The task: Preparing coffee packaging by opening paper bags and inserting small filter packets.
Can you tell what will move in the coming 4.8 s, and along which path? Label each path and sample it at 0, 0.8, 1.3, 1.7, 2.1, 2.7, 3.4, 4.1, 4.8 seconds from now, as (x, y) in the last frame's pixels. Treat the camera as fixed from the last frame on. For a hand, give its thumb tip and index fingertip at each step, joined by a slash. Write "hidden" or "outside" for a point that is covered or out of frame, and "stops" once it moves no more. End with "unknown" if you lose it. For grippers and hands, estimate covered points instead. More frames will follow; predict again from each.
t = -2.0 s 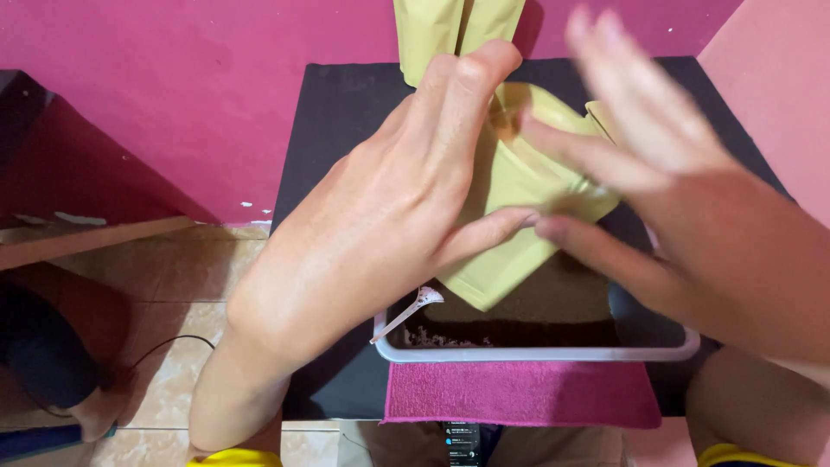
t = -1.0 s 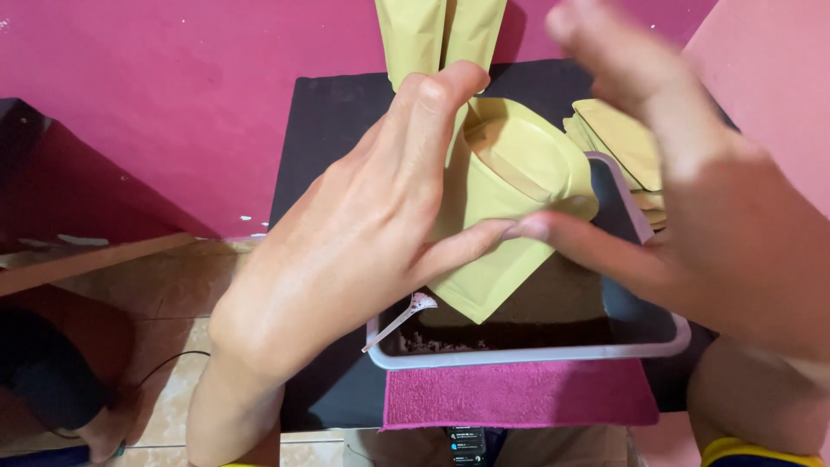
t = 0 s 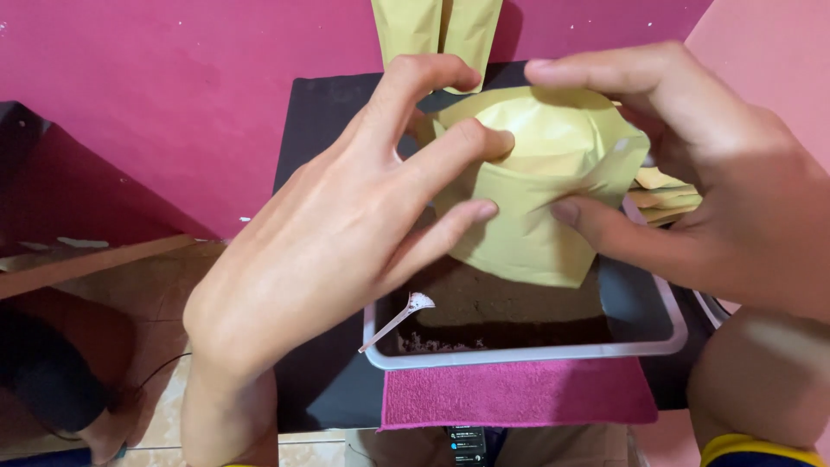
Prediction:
yellow kraft paper pouch: (534, 188) (501, 199) (495, 193) (495, 196) (507, 208) (509, 216) (513, 228) (520, 221) (529, 221)
left hand: (494, 203)/(485, 155) (457, 170)/(443, 168) (440, 156)/(454, 134) (475, 158)/(451, 155) (504, 164)/(469, 171) (484, 178)/(436, 187) (492, 187)/(439, 191) (483, 200)/(445, 198) (474, 188)/(463, 175)
right hand: (563, 209)/(544, 81) (526, 192)/(544, 179) (545, 183)/(552, 162) (543, 178)/(554, 162) (543, 187)/(544, 182) (548, 188)/(544, 184) (565, 190)/(551, 177) (581, 207)/(570, 186) (595, 205)/(597, 178)

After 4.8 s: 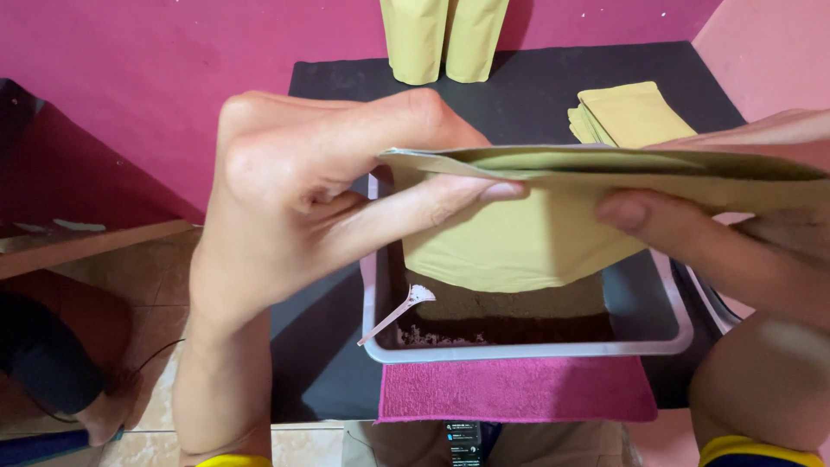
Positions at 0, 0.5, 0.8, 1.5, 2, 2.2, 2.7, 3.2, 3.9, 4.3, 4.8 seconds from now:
yellow kraft paper pouch: (545, 218) (544, 207) (541, 198) (532, 187) (526, 159) (524, 134) (517, 120) (500, 120) (563, 109) (513, 165) (514, 198)
left hand: (493, 181)/(480, 167) (485, 183)/(480, 181) (478, 169)/(460, 174) (465, 158)/(456, 160) (463, 138)/(461, 96) (469, 109)/(378, 29) (462, 122)/(489, 109) (399, 107)/(474, 120) (402, 146)/(447, 99) (474, 169)/(460, 160) (489, 160)/(471, 167)
right hand: (612, 202)/(615, 174) (610, 188)/(567, 205) (575, 191)/(566, 185) (585, 207)/(555, 183) (575, 160)/(579, 150) (591, 101)/(596, 67) (572, 121)/(569, 90) (632, 141)/(540, 92) (565, 136)/(570, 119) (538, 176)/(589, 156) (546, 160)/(569, 155)

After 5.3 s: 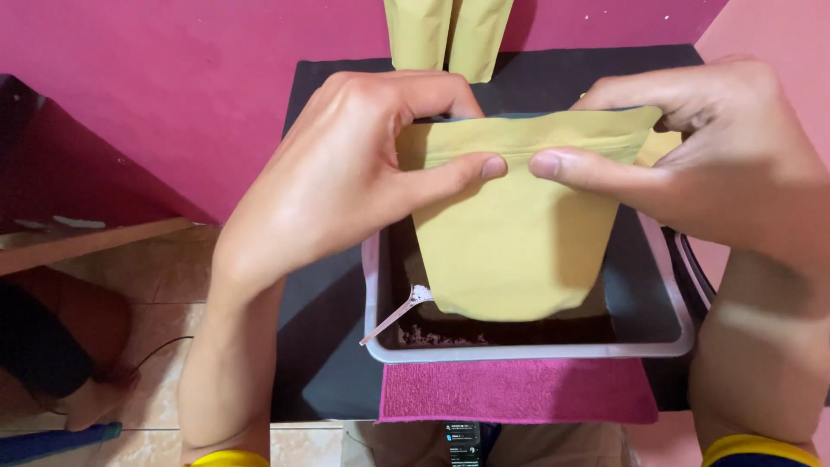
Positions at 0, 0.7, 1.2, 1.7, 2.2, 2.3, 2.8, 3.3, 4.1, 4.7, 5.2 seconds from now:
yellow kraft paper pouch: (516, 214) (534, 222) (518, 239) (506, 234) (534, 242) (536, 242) (553, 197) (544, 191) (580, 106) (653, 144) (653, 134)
left hand: (506, 162)/(458, 165) (528, 174)/(491, 175) (519, 195)/(424, 167) (511, 197)/(408, 169) (524, 206)/(485, 185) (530, 207)/(501, 189) (526, 168)/(462, 171) (518, 167)/(403, 165) (469, 64)/(423, 43) (425, 44)/outside (414, 49)/outside
right hand: (540, 159)/(564, 162) (544, 192)/(549, 158) (543, 188)/(555, 177) (567, 187)/(584, 192) (559, 189)/(585, 171) (558, 191)/(563, 165) (545, 155)/(563, 152) (569, 147)/(581, 146) (684, 51)/(662, 34) (644, 107)/(695, 83) (590, 150)/(651, 91)

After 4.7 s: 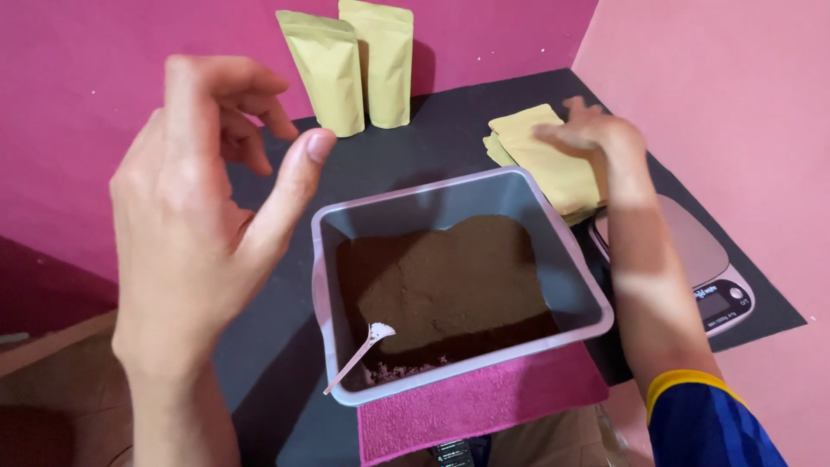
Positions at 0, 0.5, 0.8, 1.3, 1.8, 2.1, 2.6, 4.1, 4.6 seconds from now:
yellow kraft paper pouch: (385, 65) (385, 65) (385, 65) (385, 65) (385, 65) (385, 65) (385, 65) (384, 29) (399, 32)
left hand: (322, 131)/(268, 101) (314, 136)/(257, 102) (317, 142)/(263, 106) (324, 149)/(274, 113) (313, 147)/(266, 126) (312, 147)/(269, 129) (305, 161)/(258, 142) (258, 366)/(254, 367) unknown
right hand: (537, 130)/(573, 104) (503, 171)/(541, 114) (509, 174)/(545, 115) (512, 169)/(546, 99) (538, 129)/(534, 131) (515, 131)/(529, 120) (517, 127)/(527, 116) (393, 5)/(386, 2) (401, 16)/(399, 11)

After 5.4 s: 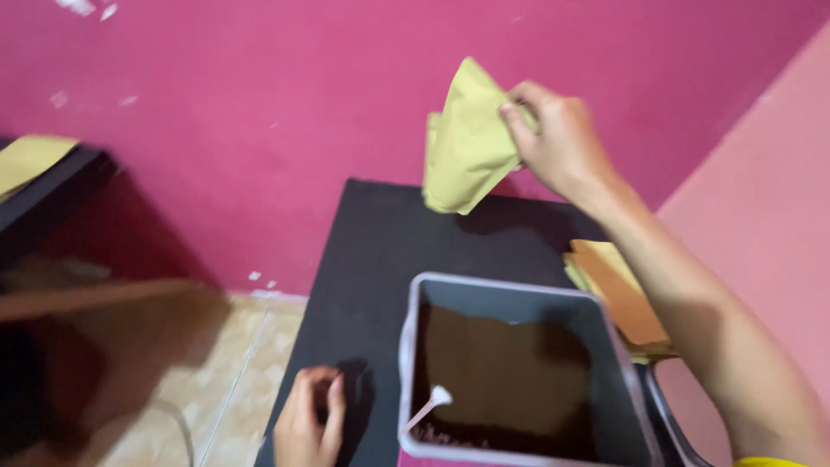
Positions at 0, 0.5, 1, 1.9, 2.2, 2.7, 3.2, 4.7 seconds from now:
yellow kraft paper pouch: (473, 140) (223, 421) outside outside outside outside outside outside
left hand: (336, 383)/(337, 377) (283, 445)/(286, 429) (306, 434)/(286, 464) outside outside outside outside (300, 462)/outside
right hand: (505, 108)/(502, 109) (332, 313)/(335, 313) (319, 427)/(304, 450) (320, 451)/(313, 456) (329, 454)/(324, 455) outside outside (349, 447)/outside

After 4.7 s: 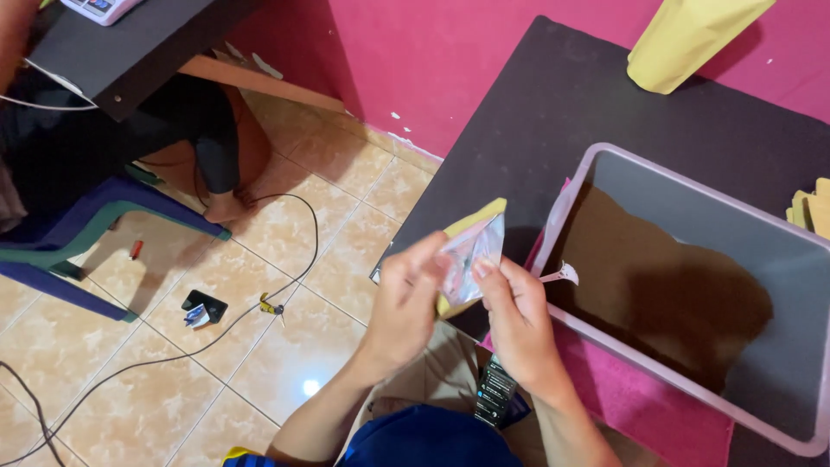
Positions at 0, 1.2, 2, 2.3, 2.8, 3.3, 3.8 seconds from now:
yellow kraft paper pouch: (469, 259) (476, 295) (560, 358) (690, 381) outside outside outside
left hand: (445, 252)/(449, 281) (481, 333)/(461, 241) (620, 465)/(612, 260) (739, 400)/(731, 242) outside (705, 348)/(762, 261) (703, 340)/(722, 272)
right hand: (482, 265)/(487, 301) (525, 287)/(531, 277) (507, 443)/(566, 339) outside/(708, 401) outside outside outside

